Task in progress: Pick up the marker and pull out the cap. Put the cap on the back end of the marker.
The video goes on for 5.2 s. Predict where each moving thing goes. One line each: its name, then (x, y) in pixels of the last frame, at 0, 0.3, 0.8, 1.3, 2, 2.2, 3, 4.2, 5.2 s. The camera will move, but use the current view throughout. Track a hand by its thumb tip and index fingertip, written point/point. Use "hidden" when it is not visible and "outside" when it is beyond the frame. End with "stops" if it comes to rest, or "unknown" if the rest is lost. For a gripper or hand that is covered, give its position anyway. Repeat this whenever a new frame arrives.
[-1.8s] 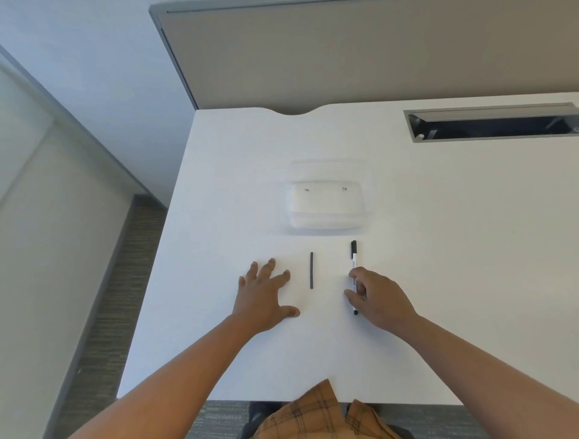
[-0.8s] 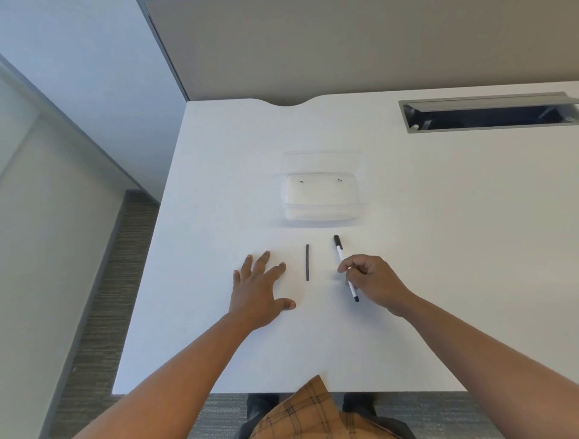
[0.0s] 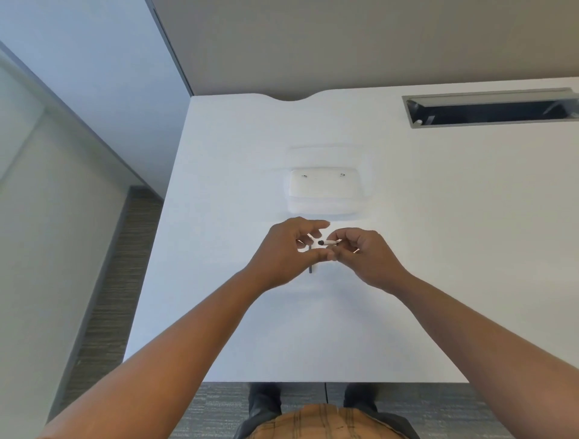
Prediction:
white marker with black cap: (335, 243) (327, 243) (321, 236) (326, 245) (346, 255) (347, 258) (322, 234) (300, 237) (301, 240)
left hand: (333, 254)/(330, 225) (320, 241)/(323, 237) (296, 235)/(307, 236) (307, 243)/(310, 254) (319, 252)/(303, 262) (320, 253)/(302, 264) (318, 235)/(320, 245) (314, 240)/(335, 234) (324, 243)/(339, 238)
right hand: (329, 247)/(329, 244) (326, 244)/(325, 248) (334, 237)/(329, 245) (326, 245)/(325, 252) (328, 253)/(338, 265) (332, 256)/(337, 267) (329, 237)/(326, 254) (340, 224)/(344, 251) (344, 235)/(343, 254)

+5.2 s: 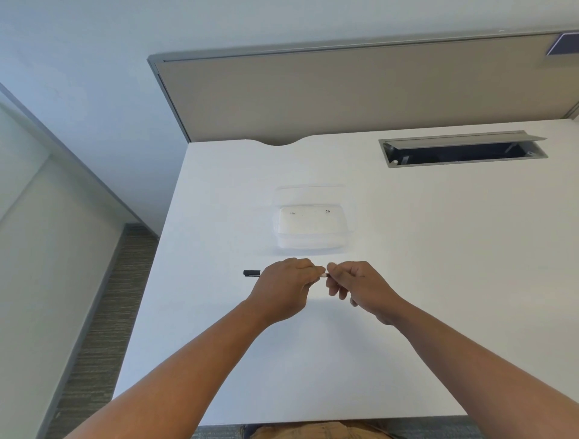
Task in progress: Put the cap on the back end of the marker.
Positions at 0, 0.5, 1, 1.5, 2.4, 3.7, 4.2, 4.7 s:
white marker with black cap: (288, 274) (286, 275) (284, 278) (287, 281) (285, 280) (271, 287) stops
left hand: (309, 277)/(323, 271) (309, 277)/(321, 273) (315, 279)/(322, 277) (315, 283)/(323, 286) (317, 282)/(319, 287) (304, 281)/(304, 290) (305, 282)/(301, 294) (306, 280)/(304, 289)
right hand: (327, 268)/(328, 286) (326, 274)/(326, 284) (326, 274)/(328, 293) (327, 281)/(326, 297) (332, 284)/(331, 288) (349, 288)/(357, 296) (349, 288)/(359, 297) (326, 282)/(322, 275)

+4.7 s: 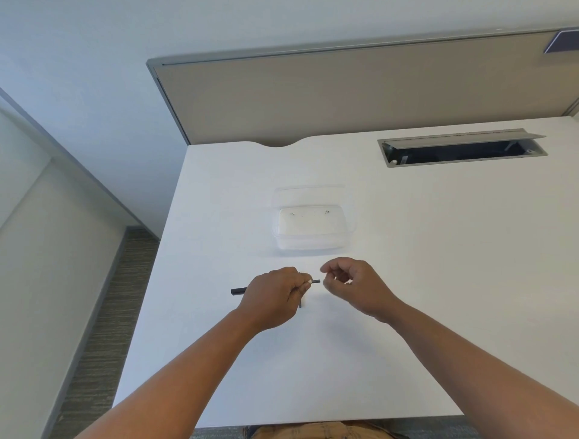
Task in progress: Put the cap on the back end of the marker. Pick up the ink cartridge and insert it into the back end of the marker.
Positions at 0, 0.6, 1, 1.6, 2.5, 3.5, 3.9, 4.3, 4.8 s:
white marker with black cap: (271, 287) (273, 285) (270, 287) (271, 290) (261, 290) (269, 289) (269, 290) (269, 290) (269, 303)
thin dark ink cartridge: (316, 281) (320, 280) (318, 282) (323, 285) (337, 277) (312, 234) (316, 249) stops
left hand: (305, 281)/(304, 290) (305, 280)/(306, 289) (303, 282)/(307, 288) (304, 284)/(304, 293) (293, 280)/(285, 293) (270, 268)/(276, 262) (270, 267)/(275, 261) (270, 268)/(275, 262) (272, 281)/(276, 275)
right hand: (326, 283)/(321, 276) (317, 281)/(310, 282) (315, 288)/(311, 280) (320, 287)/(314, 283) (329, 277)/(323, 276) (314, 224)/(307, 225) (313, 224)/(305, 228) (312, 216)/(305, 218) (306, 272)/(304, 278)

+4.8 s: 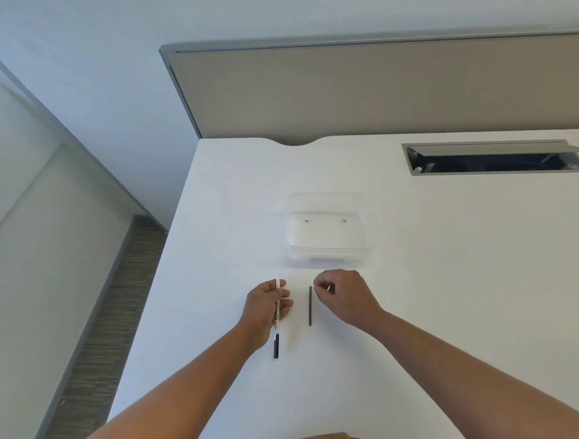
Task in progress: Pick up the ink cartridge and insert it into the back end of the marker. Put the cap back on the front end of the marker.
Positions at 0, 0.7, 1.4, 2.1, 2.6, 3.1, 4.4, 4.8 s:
white marker with black cap: (278, 319) (273, 330) (281, 318) (301, 298) (303, 295) (303, 295) (299, 289) (297, 279)
thin dark ink cartridge: (310, 306) (315, 304) (321, 275) (326, 259) (328, 260) (328, 263) hidden hidden
left hand: (282, 295)/(287, 287) (280, 304)/(285, 295) (292, 294)/(299, 284) (306, 294)/(319, 285) (307, 292)/(320, 283) (308, 291)/(322, 281) (307, 283)/(316, 275) (303, 277)/(312, 268)
right hand: (319, 289)/(317, 296) (322, 312)/(321, 314) (320, 280)/(319, 270) (323, 264)/(326, 261) (326, 265)/(328, 264) (325, 269)/(336, 252) (369, 293)/(366, 292) (367, 325)/(374, 322)

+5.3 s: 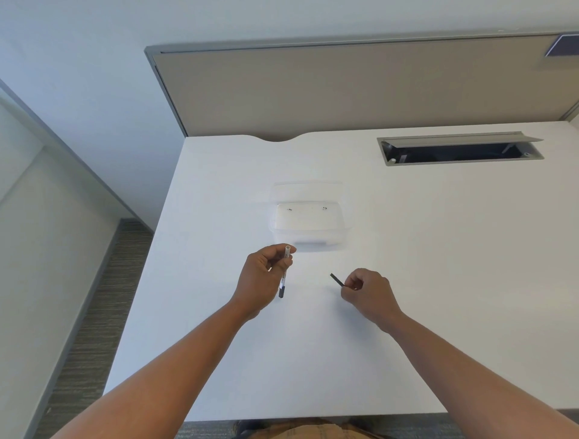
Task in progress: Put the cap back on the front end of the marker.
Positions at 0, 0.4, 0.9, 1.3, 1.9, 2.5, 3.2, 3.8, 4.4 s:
short black marker end cap: (338, 281) (320, 258) (307, 256) (309, 260) (315, 261) (317, 261) (319, 264) hidden hidden
left hand: (289, 259)/(295, 250) (289, 260)/(297, 253) (289, 262)/(298, 255) (287, 268)/(298, 258) (295, 267)/(306, 260) (298, 266)/(307, 266) (302, 264)/(309, 267) (307, 264)/(314, 269) (314, 259)/(311, 269)
right hand: (346, 294)/(349, 294) (328, 266)/(327, 263) (319, 256)/(313, 254) (322, 256)/(313, 259) (318, 263)/(313, 261) (317, 265)/(314, 263) (320, 268)/(315, 267) (318, 262)/(322, 279) (323, 254)/(329, 273)

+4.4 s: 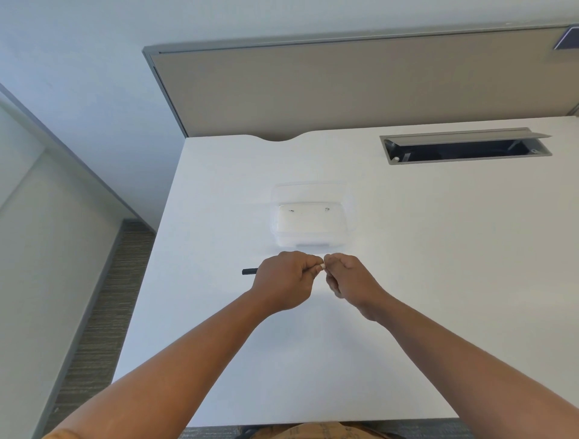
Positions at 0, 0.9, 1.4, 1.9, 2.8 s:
white marker with black cap: (285, 269) (290, 272) (293, 271) (314, 266) (312, 273)
left hand: (317, 263)/(314, 272) (322, 266)/(325, 275) (323, 268)/(325, 281) (284, 269)/(291, 263) (281, 275)/(289, 271)
right hand: (326, 258)/(332, 277) (333, 260)/(338, 278) (327, 259)/(329, 282) (345, 260)/(344, 274) (346, 273)/(346, 277)

